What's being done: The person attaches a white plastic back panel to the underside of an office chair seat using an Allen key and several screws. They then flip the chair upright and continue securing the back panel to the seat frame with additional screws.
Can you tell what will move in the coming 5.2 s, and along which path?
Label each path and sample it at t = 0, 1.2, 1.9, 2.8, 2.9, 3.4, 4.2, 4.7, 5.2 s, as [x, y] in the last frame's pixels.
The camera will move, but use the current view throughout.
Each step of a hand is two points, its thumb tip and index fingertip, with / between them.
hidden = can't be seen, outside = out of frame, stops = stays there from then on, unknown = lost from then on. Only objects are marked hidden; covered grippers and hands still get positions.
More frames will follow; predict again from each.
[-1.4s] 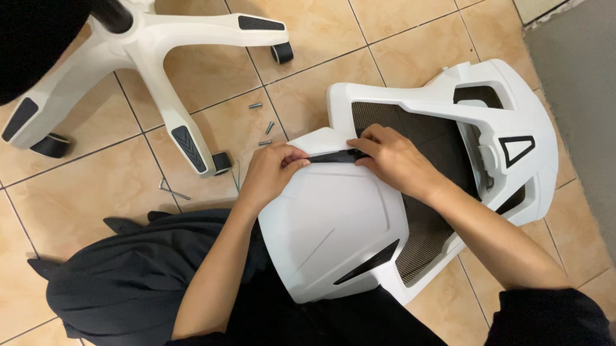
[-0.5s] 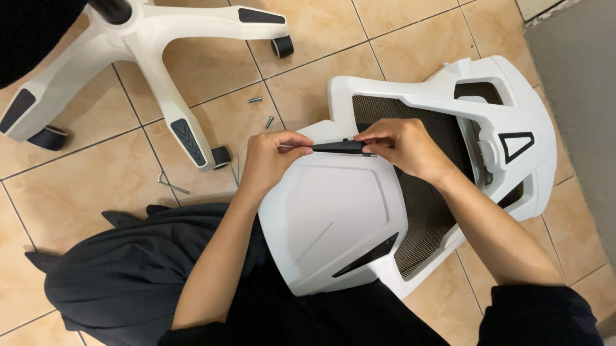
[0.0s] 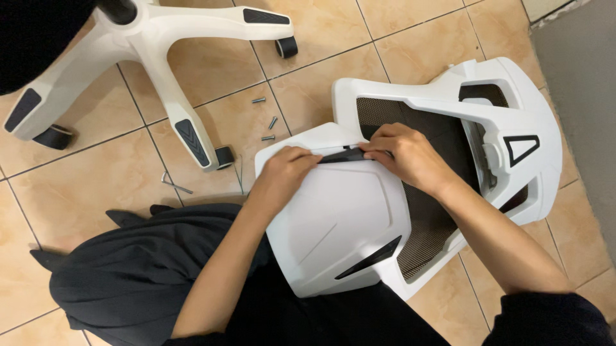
white mesh chair backrest with headrest: [425, 192] [425, 192] [425, 192] [427, 182] [427, 182] [426, 180] [423, 179] [419, 185] [412, 185]
black tapered plastic trim cover: [343, 156] [343, 155] [341, 153] [348, 158] [349, 159] [342, 156] [337, 154] [303, 157] [302, 156]
left hand: [312, 168]/[319, 157] [311, 163]/[318, 154] [312, 160]/[311, 156] [309, 169]/[313, 162] [310, 167]/[312, 162] [296, 147]/[280, 129] [311, 156]/[286, 152] [298, 157]/[291, 146] [292, 153]/[291, 147]
right hand: [369, 156]/[362, 145] [368, 161]/[372, 156] [366, 165]/[357, 146] [352, 152]/[353, 147] [352, 151]/[353, 146] [349, 149]/[352, 145] [346, 148]/[357, 142] [309, 159]/[308, 151] [309, 159]/[307, 153]

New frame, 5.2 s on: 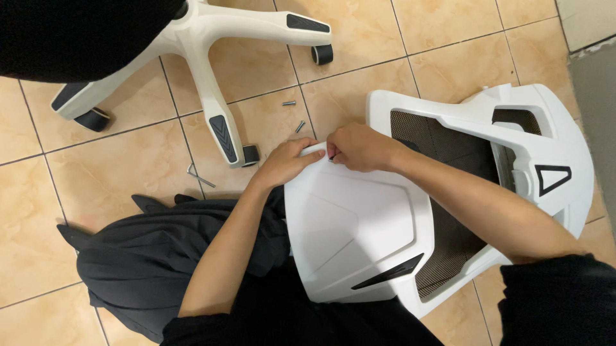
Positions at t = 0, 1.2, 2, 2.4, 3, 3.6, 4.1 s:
white mesh chair backrest with headrest: [448, 195] [433, 196] [442, 211] [483, 225] outside outside outside
black tapered plastic trim cover: [333, 158] [371, 164] [373, 171] [418, 166] hidden hidden hidden
left hand: [322, 153]/[320, 148] [324, 157]/[304, 137] [301, 193]/[276, 168] [308, 180]/[300, 157] outside outside outside
right hand: [337, 162]/[336, 155] [440, 177]/[443, 170] [486, 283]/[510, 274] [452, 318]/[480, 304] outside outside [581, 133]/[550, 132]

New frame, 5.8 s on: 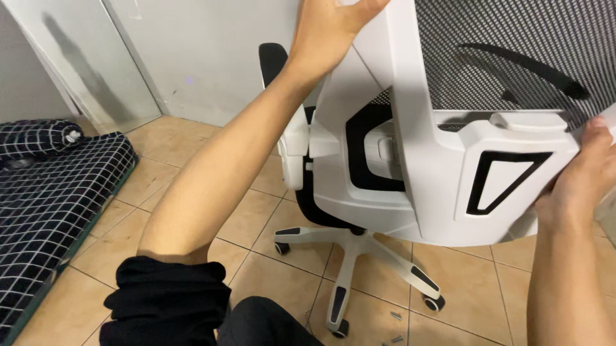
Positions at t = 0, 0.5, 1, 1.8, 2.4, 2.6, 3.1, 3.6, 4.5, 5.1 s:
white mesh chair backrest with headrest: [452, 96] [420, 86] [420, 90] [412, 85] [426, 95] [431, 94] [427, 86] [436, 81] [425, 92] [438, 94]
white wheeled office chair with black seat: [346, 221] [346, 221] [338, 209] [337, 209] [341, 211] [341, 210] [344, 210] [345, 210] [347, 211] [347, 214]
right hand: [593, 131]/[585, 124] [547, 107]/[544, 110] [536, 130]/[539, 129] [533, 125]/[525, 124] [551, 140]/[548, 141] [563, 136]/[567, 138] [565, 117]/[559, 126] [561, 114]/[552, 123] [556, 113]/[559, 121] [563, 115]/[555, 126]

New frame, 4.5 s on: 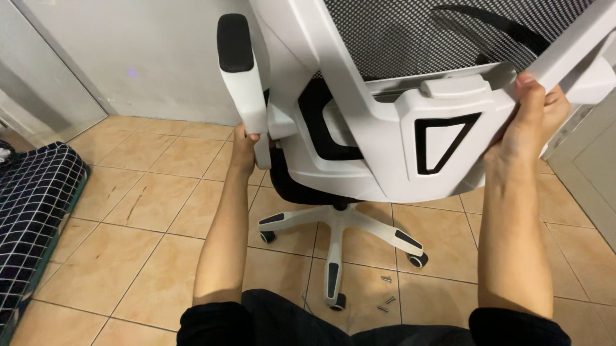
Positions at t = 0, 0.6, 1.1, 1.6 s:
white wheeled office chair with black seat: [327, 197] [329, 200] [328, 199] [345, 201]
left hand: [256, 136]/[264, 133] [246, 142]/[270, 121] [241, 139]/[265, 122] [219, 136]/[243, 126]
right hand: [529, 78]/[531, 87] [534, 79]/[526, 91] [537, 80]/[529, 89] [515, 79]/[513, 84]

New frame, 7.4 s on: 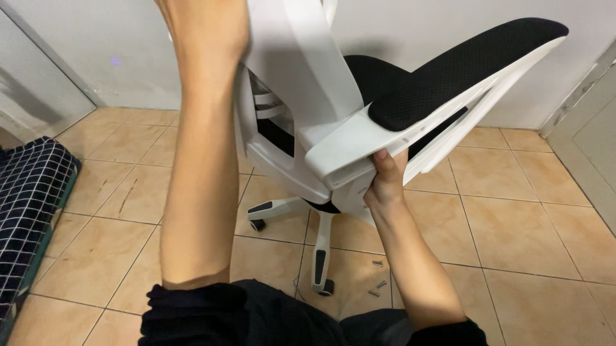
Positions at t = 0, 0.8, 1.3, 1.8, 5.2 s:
white wheeled office chair with black seat: [346, 178] [351, 161] [352, 157] [340, 156] [340, 160]
right hand: [381, 153]/[375, 118] [331, 167]/[332, 133] [303, 156]/[314, 127] [331, 159]/[325, 128] [434, 274]/[431, 267]

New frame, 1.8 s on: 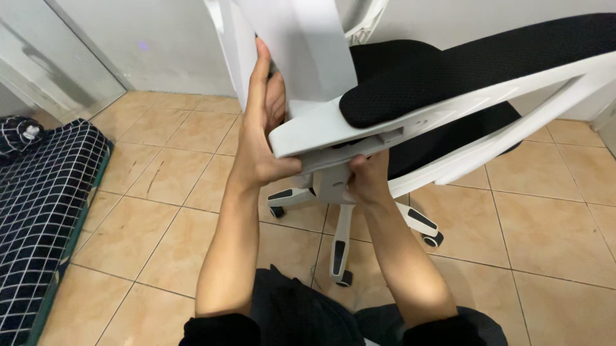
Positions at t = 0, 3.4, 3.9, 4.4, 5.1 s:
white mesh chair backrest with headrest: [298, 53] hidden hidden [303, 109] [292, 47]
small silver screw: hidden hidden hidden [436, 228] [309, 135]
right hand: [360, 157]/[353, 122] [460, 277]/[457, 270] [444, 325]/[448, 320] [447, 229]/[445, 220] [338, 121]/[338, 106]

